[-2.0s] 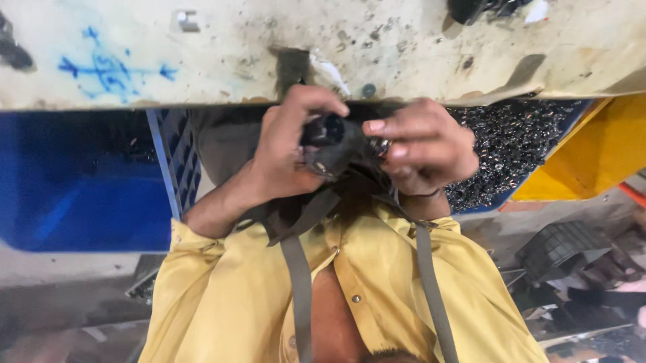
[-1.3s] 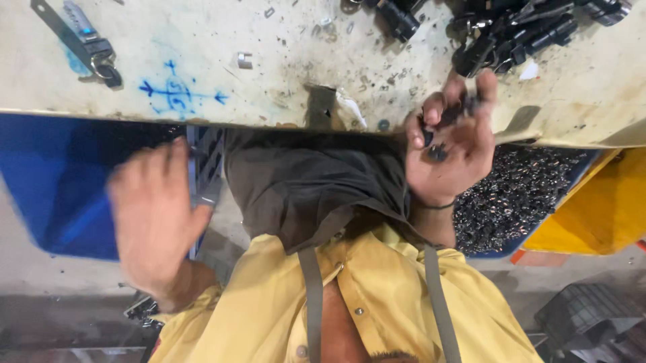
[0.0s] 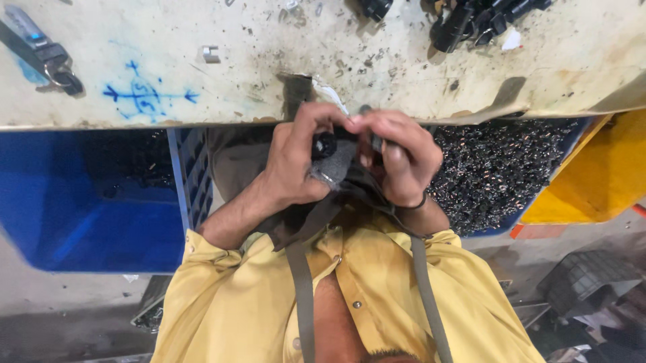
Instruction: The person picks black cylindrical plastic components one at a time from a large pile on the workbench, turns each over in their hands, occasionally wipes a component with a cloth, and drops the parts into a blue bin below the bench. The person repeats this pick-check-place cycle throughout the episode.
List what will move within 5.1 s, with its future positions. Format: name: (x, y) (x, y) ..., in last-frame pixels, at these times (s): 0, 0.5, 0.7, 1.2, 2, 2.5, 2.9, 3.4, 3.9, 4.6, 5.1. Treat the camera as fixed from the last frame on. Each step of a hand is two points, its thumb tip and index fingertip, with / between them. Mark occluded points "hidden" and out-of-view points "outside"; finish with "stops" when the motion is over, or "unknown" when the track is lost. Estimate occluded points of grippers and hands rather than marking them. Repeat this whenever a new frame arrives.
black cylindrical lock housing: (323, 145) (340, 173) (342, 173) (338, 177) hidden hidden hidden hidden hidden hidden hidden
black cylindrical lock housing: (376, 8) (376, 8) (376, 8) (376, 8) (376, 8) outside (319, 129) (344, 158) (348, 157) hidden hidden
handful of small black switch inserts: (373, 147) (356, 170) (356, 167) (386, 136) (434, 86) (388, 123) (384, 112) (379, 143) (365, 153) (401, 91) (426, 47)
left hand: (344, 161)/(340, 113) (354, 192)/(364, 113) (349, 189)/(373, 111) (338, 195)/(382, 111) (180, 185)/(145, 125) (335, 6)/outside (333, 134)/(331, 115) (356, 147)/(350, 127) (365, 169)/(362, 111) (318, 183)/(358, 108) (133, 152)/(66, 121)
right hand: (392, 150)/(378, 127) (360, 169)/(368, 168) (356, 172)/(363, 166) (350, 162)/(350, 161) (450, 93)/(443, 58) (407, 121)/(404, 107) (405, 105)/(396, 94) (384, 152)/(395, 136) (361, 171)/(382, 153) (337, 165)/(335, 161) (454, 42)/(440, 16)

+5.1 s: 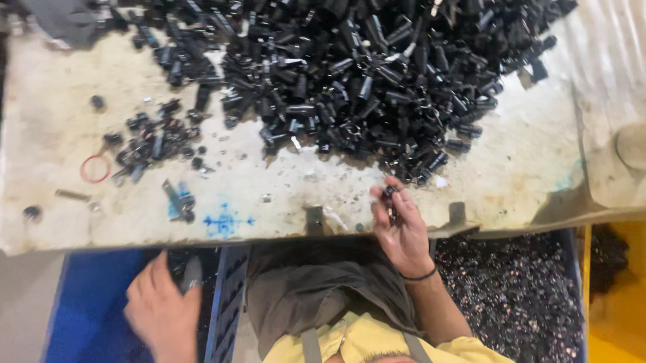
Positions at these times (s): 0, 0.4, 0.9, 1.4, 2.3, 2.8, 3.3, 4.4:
handful of small black switch inserts: (390, 198) (379, 196) (367, 220) (367, 202) (359, 207) (372, 196) (392, 217) (375, 222)
left hand: (199, 283)/(170, 257) (275, 196)/(229, 166) (259, 210)/(225, 188) (253, 200)/(231, 182) (396, 52)/outside (344, 87)/(355, 51) (324, 132)/(307, 114) (233, 195)/(205, 169)
right hand: (404, 193)/(392, 183) (372, 183)/(365, 174) (354, 195)/(348, 185) (357, 186)/(350, 176) (357, 209)/(360, 196) (373, 198)/(379, 188) (408, 211)/(402, 208) (381, 209)/(373, 197)

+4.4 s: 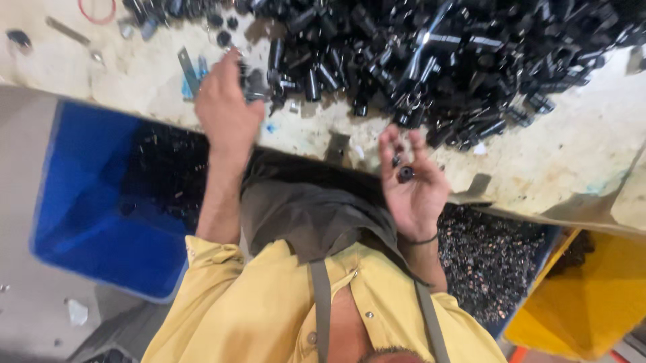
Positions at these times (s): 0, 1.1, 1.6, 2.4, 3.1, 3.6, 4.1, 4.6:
black cylindrical lock housing: (243, 75) (340, 136) (342, 130) (340, 133) (347, 152) (356, 179) hidden hidden
handful of small black switch inserts: (403, 167) (398, 167) (423, 136) (421, 133) (394, 153) (367, 177) (376, 171) (385, 165)
grey lock cylinder with key: (205, 71) (158, 45) stops
left hand: (259, 88)/(236, 46) (342, 142)/(350, 116) (343, 137)/(351, 111) (342, 137)/(349, 114) (350, 158)/(366, 123) (360, 192)/(380, 142) (303, 199)/(314, 164) (325, 90)/(347, 58)
right hand: (415, 157)/(411, 141) (410, 158)/(397, 151) (419, 125)/(414, 117) (422, 133)/(425, 122) (401, 157)/(402, 146) (366, 182)/(371, 179) (358, 187)/(356, 186) (392, 175)/(379, 153)

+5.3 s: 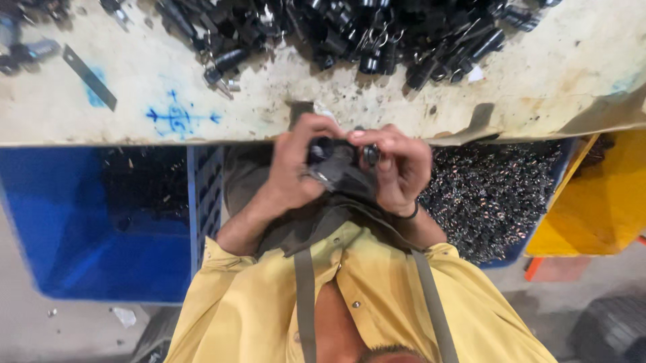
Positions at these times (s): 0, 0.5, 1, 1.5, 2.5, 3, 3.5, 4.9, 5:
black cylindrical lock housing: (321, 150) (336, 189) hidden hidden hidden hidden hidden hidden hidden
black cylindrical lock housing: hidden hidden hidden (243, 54) (449, 288) (491, 273) (391, 192) hidden hidden
black cylindrical lock housing: (228, 63) (228, 63) (228, 63) (228, 63) (228, 63) (228, 63) (228, 63) (169, 44) (174, 38)
handful of small black switch inserts: hidden hidden hidden hidden (521, 211) (531, 210) (495, 201) (355, 155) (356, 151)
left hand: (346, 154)/(340, 124) (333, 206)/(357, 135) (213, 145)/(176, 112) (250, 73)/(239, 43) (457, 259)/(502, 272) (478, 261)/(568, 291) (420, 198)/(427, 176) (178, 69)/(189, 11) (180, 72)/(188, 15)
right hand: (386, 162)/(386, 143) (336, 191)/(331, 176) (467, 154)/(512, 164) (471, 167)/(485, 164) (549, 200)/(547, 187) (564, 205)/(579, 190) (524, 193)/(521, 182) (367, 134)/(341, 140) (374, 143)/(351, 134)

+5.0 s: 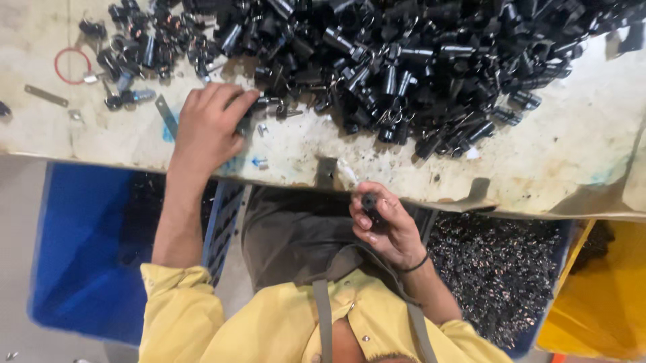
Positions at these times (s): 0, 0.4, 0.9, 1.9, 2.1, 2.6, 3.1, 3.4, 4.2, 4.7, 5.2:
black cylindrical lock housing: (252, 105) (322, 198) (351, 224) hidden hidden hidden hidden hidden hidden hidden hidden
black cylindrical lock housing: hidden hidden hidden (282, 74) (279, 90) (273, 74) (331, 204) (351, 218) hidden hidden hidden
black cylindrical lock housing: hidden hidden hidden hidden hidden hidden hidden hidden (309, 199) (345, 227) (283, 176)
handful of small black switch inserts: (371, 209) (390, 205) (386, 206) (380, 208) (376, 214) (409, 179) (379, 207) (375, 215) (366, 199) (363, 230) (371, 189)
left hand: (237, 128)/(256, 90) (345, 200)/(338, 182) (353, 231)/(379, 177) (272, 103)/(281, 54) (280, 106)/(275, 66) (277, 99)/(259, 53) (354, 221)/(347, 202) (359, 229)/(357, 184) (324, 199)/(321, 182) (354, 241)/(355, 186) (287, 176)/(280, 155)
right hand: (388, 203)/(369, 194) (387, 212)/(389, 195) (359, 222)/(359, 213) (393, 199)/(377, 180) (379, 210)/(374, 195) (425, 169)/(420, 164) (386, 209)/(396, 196) (384, 217)/(387, 213) (378, 195)/(369, 185) (359, 232)/(363, 225) (378, 194)/(374, 173)

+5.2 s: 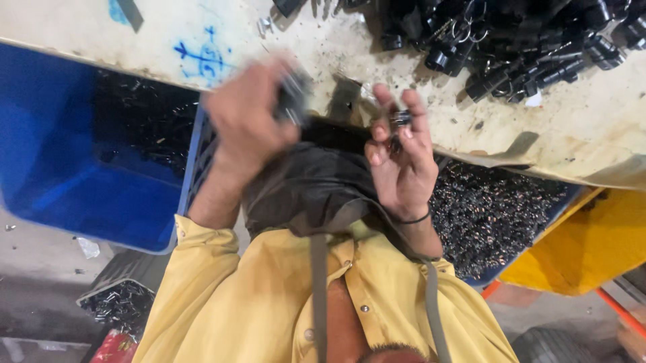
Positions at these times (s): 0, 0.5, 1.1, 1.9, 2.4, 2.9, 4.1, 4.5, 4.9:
black cylindrical lock housing: (288, 93) (276, 101) (358, 179) hidden hidden hidden hidden hidden hidden
black cylindrical lock housing: hidden hidden hidden hidden (305, 147) (347, 178) hidden hidden hidden
handful of small black switch inserts: (399, 125) (399, 144) (367, 179) (389, 146) (398, 151) (389, 162) hidden hidden hidden
handful of small black switch inserts: hidden hidden hidden hidden hidden hidden hidden (510, 215) (505, 244)
left hand: (293, 93)/(286, 62) (299, 91)/(287, 56) (366, 196)/(394, 128) (269, 66)/(249, 27) (340, 143)/(327, 125) (369, 176)/(372, 158) (347, 148)/(403, 103) (439, 77)/(481, 72) (414, 37)/(477, 12)
right hand: (407, 134)/(407, 105) (408, 153)/(396, 130) (373, 181)/(375, 175) (409, 154)/(383, 126) (413, 160)/(412, 144) (403, 176)/(407, 164) (520, 181)/(563, 201) (519, 188)/(557, 193) (539, 236)/(547, 224)

